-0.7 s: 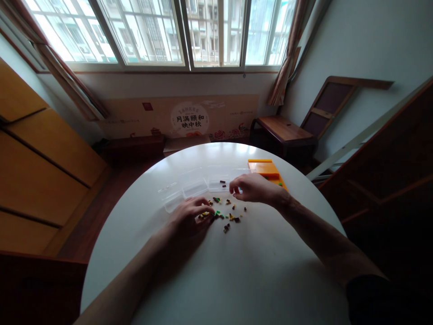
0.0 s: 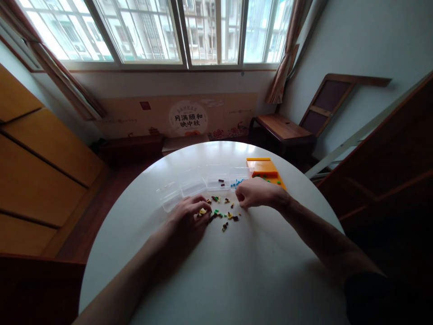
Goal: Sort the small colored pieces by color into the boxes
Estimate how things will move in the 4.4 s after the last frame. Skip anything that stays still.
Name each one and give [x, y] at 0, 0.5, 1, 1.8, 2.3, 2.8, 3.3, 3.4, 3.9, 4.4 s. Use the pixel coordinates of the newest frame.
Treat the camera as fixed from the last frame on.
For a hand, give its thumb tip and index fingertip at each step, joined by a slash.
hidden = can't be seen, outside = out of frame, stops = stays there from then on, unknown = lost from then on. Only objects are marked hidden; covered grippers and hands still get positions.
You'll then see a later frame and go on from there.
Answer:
small brown piece: [240, 204] [223, 181] hidden hidden hidden hidden hidden hidden hidden hidden
small brown piece: [232, 205] [232, 205] [232, 205] [232, 205] [230, 204] [225, 180] hidden hidden hidden hidden
small brown piece: hidden hidden hidden hidden hidden hidden [210, 200] [212, 200] [221, 182] hidden
left hand: [210, 213]/[210, 214] [206, 202]/[206, 204] [210, 201]/[210, 203] [207, 205]/[208, 207] [210, 219]/[210, 218] [209, 211]/[209, 212] [207, 204]/[208, 203] [208, 205]/[208, 204] [209, 208]/[208, 210] [207, 210]/[209, 208]
right hand: [246, 204]/[244, 205] [223, 181]/[223, 179] [211, 202]/[211, 200] [226, 191]/[221, 190] [229, 200]/[226, 200] [227, 181]/[225, 182] [217, 204]/[216, 201] [215, 204]/[216, 201] [224, 182]/[220, 181] [218, 198]/[215, 193]

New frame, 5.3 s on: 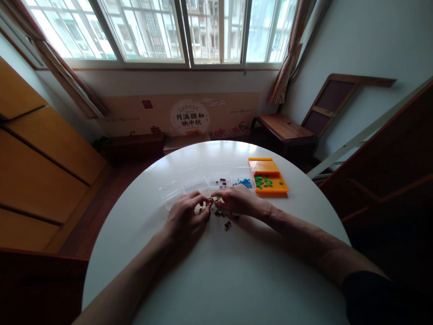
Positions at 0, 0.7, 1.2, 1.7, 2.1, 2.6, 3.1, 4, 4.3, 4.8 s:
small brown piece: hidden hidden hidden hidden hidden [208, 198] [210, 199] [217, 192] hidden hidden
left hand: [208, 207]/[209, 206] [206, 206]/[205, 205] [204, 206]/[205, 206] [204, 211]/[204, 208] [205, 206]/[204, 208] [207, 201]/[207, 202] [209, 202]/[207, 202] [206, 199]/[208, 198] [211, 200]/[211, 199] [203, 199]/[209, 197]
right hand: [217, 203]/[212, 198] [217, 203]/[217, 206] [225, 181]/[225, 180] [223, 186]/[222, 186] [222, 189]/[221, 187] [214, 201]/[217, 200] [215, 200]/[213, 200] [218, 195]/[218, 193] [213, 201]/[213, 199] [224, 184]/[222, 182]

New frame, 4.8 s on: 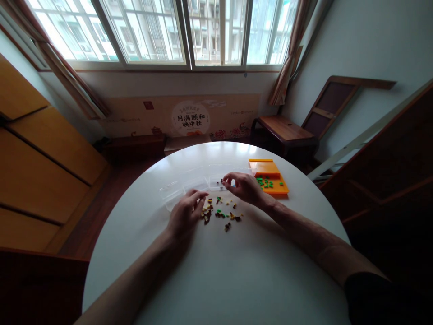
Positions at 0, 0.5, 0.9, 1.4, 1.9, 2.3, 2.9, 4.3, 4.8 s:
small brown piece: hidden hidden hidden hidden [212, 199] [214, 197] [222, 185] hidden hidden
left hand: [205, 199]/[210, 196] [208, 202]/[211, 203] [211, 204]/[212, 206] [213, 206]/[213, 207] [210, 201]/[211, 202] [211, 200]/[211, 200] [208, 208]/[209, 207] [208, 221]/[209, 220] [209, 218]/[208, 218]
right hand: [225, 184]/[224, 182] [224, 184]/[223, 181] [222, 188]/[220, 184] [222, 189]/[220, 186] [220, 195]/[218, 192] [219, 198]/[217, 199] [226, 189]/[222, 189] [227, 179]/[225, 180] [238, 211]/[237, 210]

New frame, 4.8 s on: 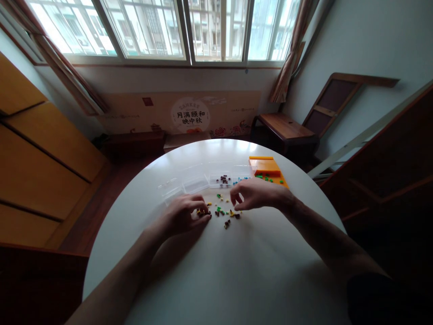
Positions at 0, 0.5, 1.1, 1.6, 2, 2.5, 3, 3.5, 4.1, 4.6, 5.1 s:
small brown piece: [237, 216] [237, 214] [227, 174] hidden hidden hidden hidden hidden hidden hidden hidden
small brown piece: [233, 204] [233, 204] [233, 204] [233, 204] [233, 204] [233, 197] [230, 192] [228, 180] hidden hidden hidden
small brown piece: hidden hidden hidden hidden hidden hidden hidden [213, 207] [218, 185] hidden hidden
left hand: [208, 216]/[207, 216] [209, 215]/[208, 215] [208, 214]/[207, 213] [206, 216]/[206, 216] [208, 217]/[207, 217] [216, 210]/[217, 207] [216, 211]/[215, 210] [213, 207]/[211, 208] [218, 186]/[218, 187] [224, 188]/[225, 188] [218, 199]/[221, 197]
right hand: [238, 209]/[236, 207] [241, 212]/[238, 214] [229, 176]/[225, 177] [224, 188]/[220, 187] [230, 190]/[224, 186] [237, 200]/[235, 201] [234, 193]/[233, 194] [232, 182]/[228, 181] [241, 186]/[237, 185] [240, 190]/[236, 188] [232, 210]/[231, 212]

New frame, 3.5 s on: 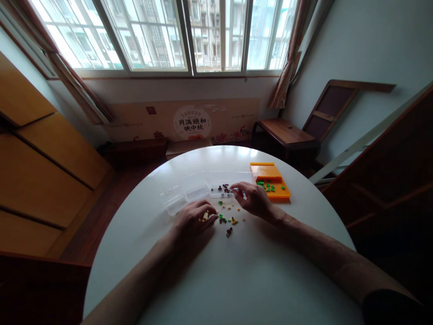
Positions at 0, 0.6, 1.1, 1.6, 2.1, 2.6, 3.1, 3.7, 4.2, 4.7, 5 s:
small brown piece: [216, 216] [221, 194] hidden hidden hidden hidden hidden hidden hidden hidden hidden
small brown piece: hidden hidden hidden [231, 216] [229, 195] [233, 187] hidden hidden hidden hidden hidden
small brown piece: [230, 230] [230, 230] [230, 230] [230, 230] [230, 230] [230, 230] [230, 230] [230, 230] [229, 229] [226, 206] [231, 190]
left hand: [216, 215]/[214, 216] [221, 195]/[220, 195] [227, 197]/[227, 197] [221, 207]/[224, 205] [218, 206]/[219, 208] [218, 206]/[221, 206] [218, 201]/[217, 202] [214, 200]/[215, 201] [220, 220]/[222, 217] [221, 217]/[222, 217] [223, 217]/[222, 216]
right hand: [234, 191]/[231, 189] [244, 195]/[239, 193] [242, 198]/[238, 197] [235, 219]/[234, 221] [231, 196]/[231, 198] [235, 190]/[233, 189] [236, 192]/[234, 190] [234, 200]/[231, 201] [232, 230]/[230, 226] [229, 209]/[228, 211] [232, 193]/[231, 193]

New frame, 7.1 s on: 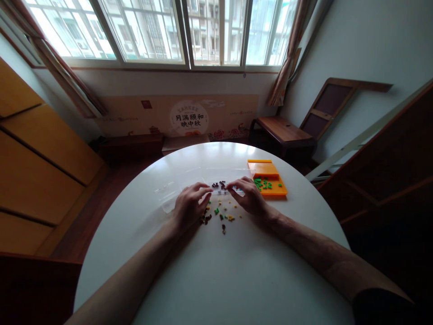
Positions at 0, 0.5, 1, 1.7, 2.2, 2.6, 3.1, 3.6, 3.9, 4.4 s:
small brown piece: [223, 227] [223, 227] [223, 226] [221, 208] [226, 189] [229, 184] hidden hidden hidden hidden
small brown piece: hidden hidden hidden [206, 217] [207, 201] [210, 190] hidden hidden hidden hidden
left hand: [209, 194]/[213, 192] [208, 200]/[212, 199] [205, 221]/[206, 217] [208, 221]/[208, 221] [206, 203]/[206, 203] [210, 191]/[209, 193] [208, 188]/[210, 188] [204, 205]/[204, 206] [206, 215]/[208, 215] [209, 218]/[211, 220]
right hand: [228, 190]/[227, 190] [231, 192]/[225, 193] [226, 226]/[222, 223] [223, 212]/[221, 212] [227, 192]/[224, 192] [231, 189]/[227, 186] [223, 210]/[222, 210] [222, 207]/[222, 208] [229, 188]/[228, 189] [231, 192]/[226, 191]

